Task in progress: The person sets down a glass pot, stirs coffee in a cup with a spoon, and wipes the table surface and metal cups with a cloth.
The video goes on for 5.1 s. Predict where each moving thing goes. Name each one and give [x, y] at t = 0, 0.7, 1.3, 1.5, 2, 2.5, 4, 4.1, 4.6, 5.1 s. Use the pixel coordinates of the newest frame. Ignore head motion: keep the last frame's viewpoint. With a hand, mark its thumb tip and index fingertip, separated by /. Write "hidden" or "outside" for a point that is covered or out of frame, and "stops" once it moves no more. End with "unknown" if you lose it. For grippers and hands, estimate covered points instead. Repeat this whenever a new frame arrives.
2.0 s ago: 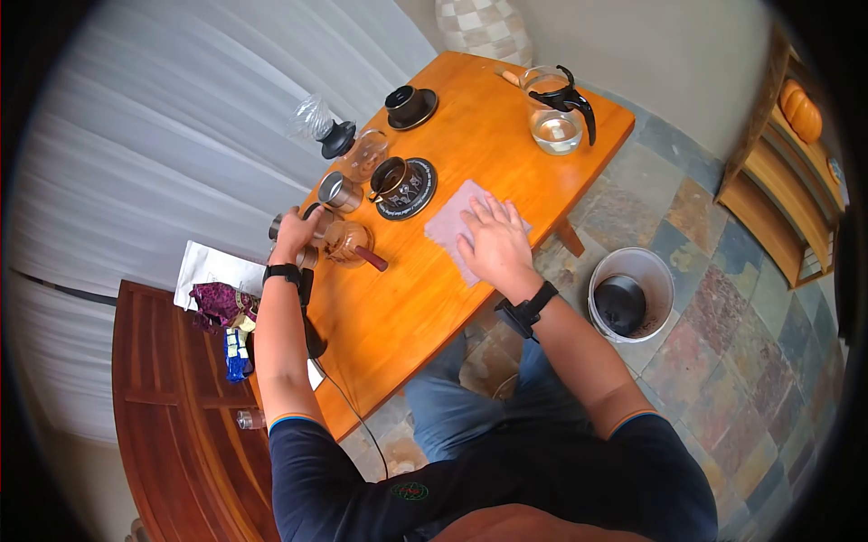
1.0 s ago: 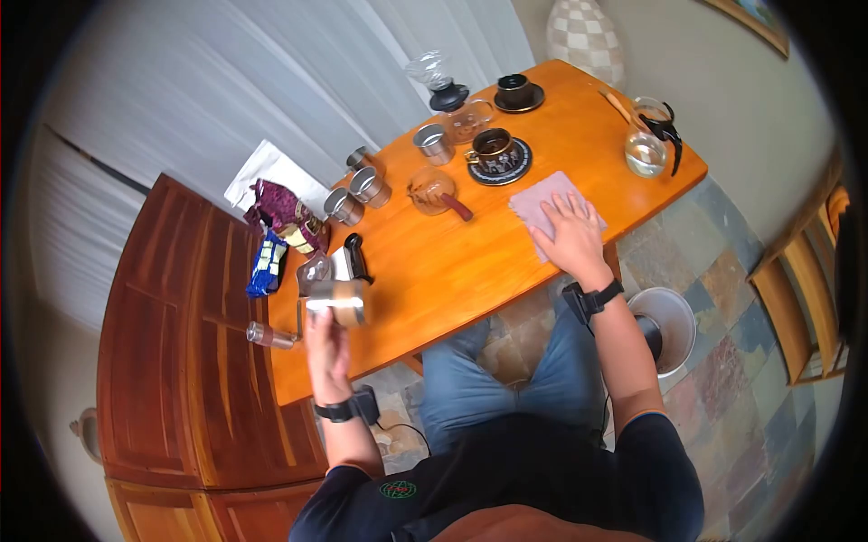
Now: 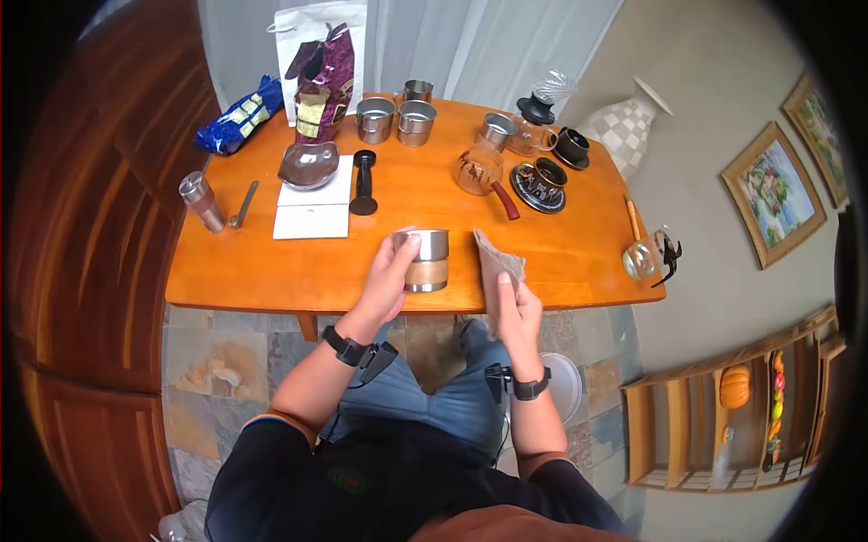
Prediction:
pink cloth: [498, 272] [481, 231] [484, 226] [487, 229] stops
steel cup with tan band: [426, 260] [468, 262] [456, 251] [456, 251] [451, 251] [459, 252] stops
left hand: [410, 236]/[418, 229] [469, 262]/[458, 235] [465, 252]/[449, 227] [456, 251]/[443, 228] [461, 256]/[438, 227] [463, 257]/[434, 222] stops
right hand: [500, 279]/[491, 276] [504, 250]/[477, 237] [496, 244]/[476, 231] [495, 250]/[478, 235] stops

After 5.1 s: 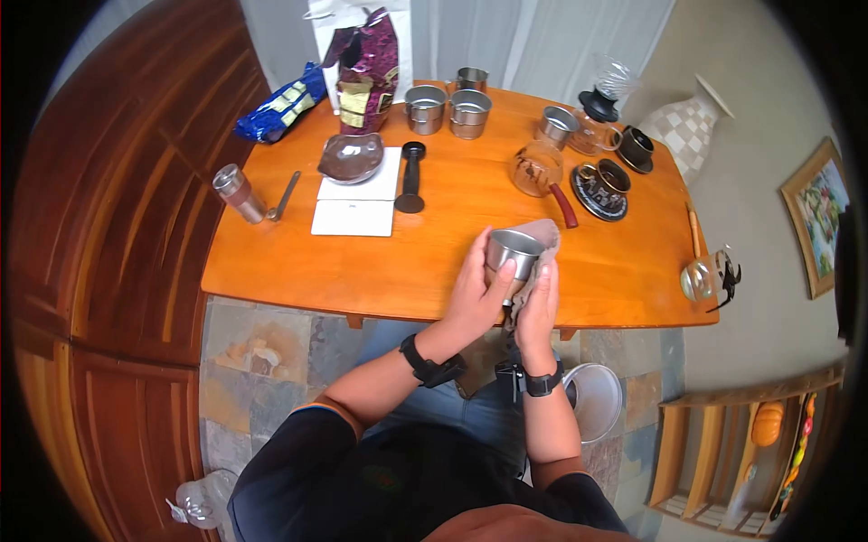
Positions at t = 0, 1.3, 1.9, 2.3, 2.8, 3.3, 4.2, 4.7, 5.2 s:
pink cloth: [542, 243] [692, 291] [626, 268] [627, 272] [630, 275] [632, 274] [634, 275] [635, 275] [627, 272]
steel cup with tan band: [511, 262] [500, 261] [501, 262] [495, 262] [480, 164] [509, 87] [518, 121] stops
left hand: [519, 269]/[489, 229] [512, 265]/[482, 228] [514, 269]/[484, 229] [509, 274]/[467, 224] [510, 173]/[474, 120] [529, 90]/[490, 50] [538, 133]/[502, 105] [544, 147]/[529, 118] [313, 238]/[314, 239]
right hand: [548, 266]/[537, 244] [688, 302]/[689, 286] [606, 266]/[620, 253] [608, 267]/[623, 255] [609, 270]/[623, 257] [614, 271]/[625, 260] [617, 271]/[626, 262] [617, 271]/[626, 264] [609, 264]/[627, 252]

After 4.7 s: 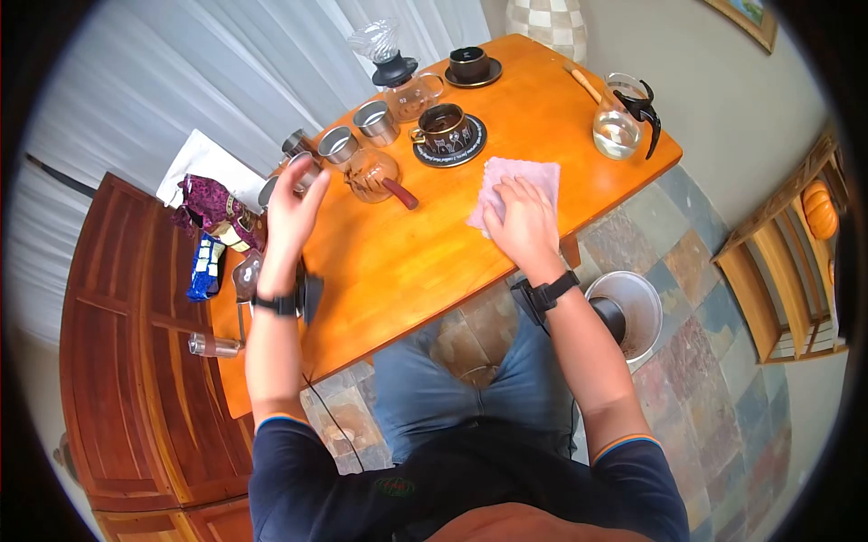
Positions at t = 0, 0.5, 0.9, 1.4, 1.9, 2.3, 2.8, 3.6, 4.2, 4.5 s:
pink cloth: [517, 192] [508, 195] [504, 209] [378, 292] [330, 245] [327, 223] [347, 286] [253, 386] [244, 380] [260, 376]
left hand: [324, 177]/[307, 162] [251, 351]/[255, 350] [224, 382]/[226, 382] [232, 378]/[232, 384] [234, 378]/[235, 389] [235, 378]/[236, 389] [235, 379]/[237, 388] [224, 377]/[229, 381] [219, 370]/[219, 365] [219, 375]/[220, 369]
right hand: [491, 205]/[500, 189] [481, 203]/[499, 176] [500, 220]/[492, 192] [383, 303]/[362, 280] [324, 252]/[319, 231] [318, 235]/[317, 212] [351, 301]/[335, 275] [262, 425]/[245, 396] [261, 419]/[234, 382] [275, 418]/[250, 379]

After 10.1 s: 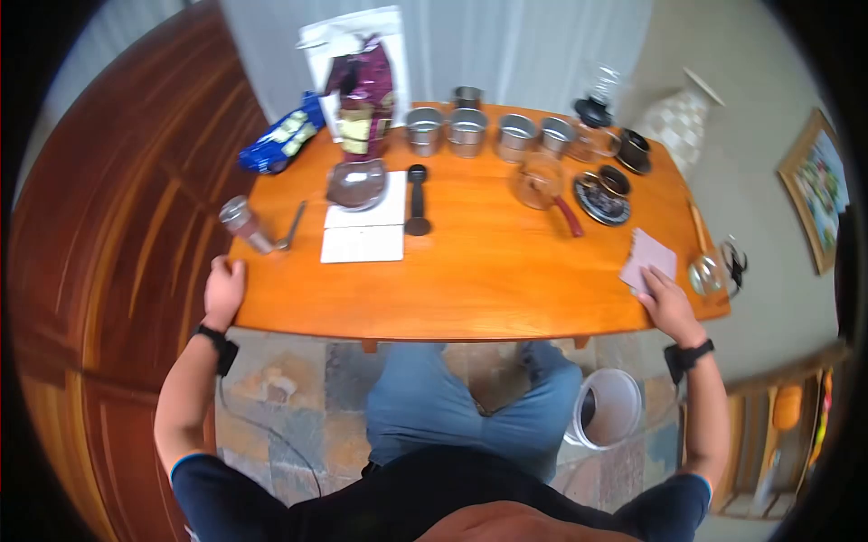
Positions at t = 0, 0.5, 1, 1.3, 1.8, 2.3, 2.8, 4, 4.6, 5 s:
steel hand coffee grinder with brown band: [247, 225] [247, 225] [249, 223] [245, 226] [245, 227] [245, 228] [244, 228] [243, 243] [252, 269] [255, 265]
left hand: [237, 260]/[226, 258] [240, 261]/[223, 251] [254, 197]/[225, 187] [250, 205]/[235, 198] [248, 207]/[233, 200] [249, 208]/[234, 202] [249, 210]/[235, 204] [258, 233]/[235, 224] [272, 262]/[244, 251] [275, 257]/[247, 246]
right hand: [643, 297]/[645, 270] [630, 311]/[629, 284] [518, 300]/[511, 288] stops

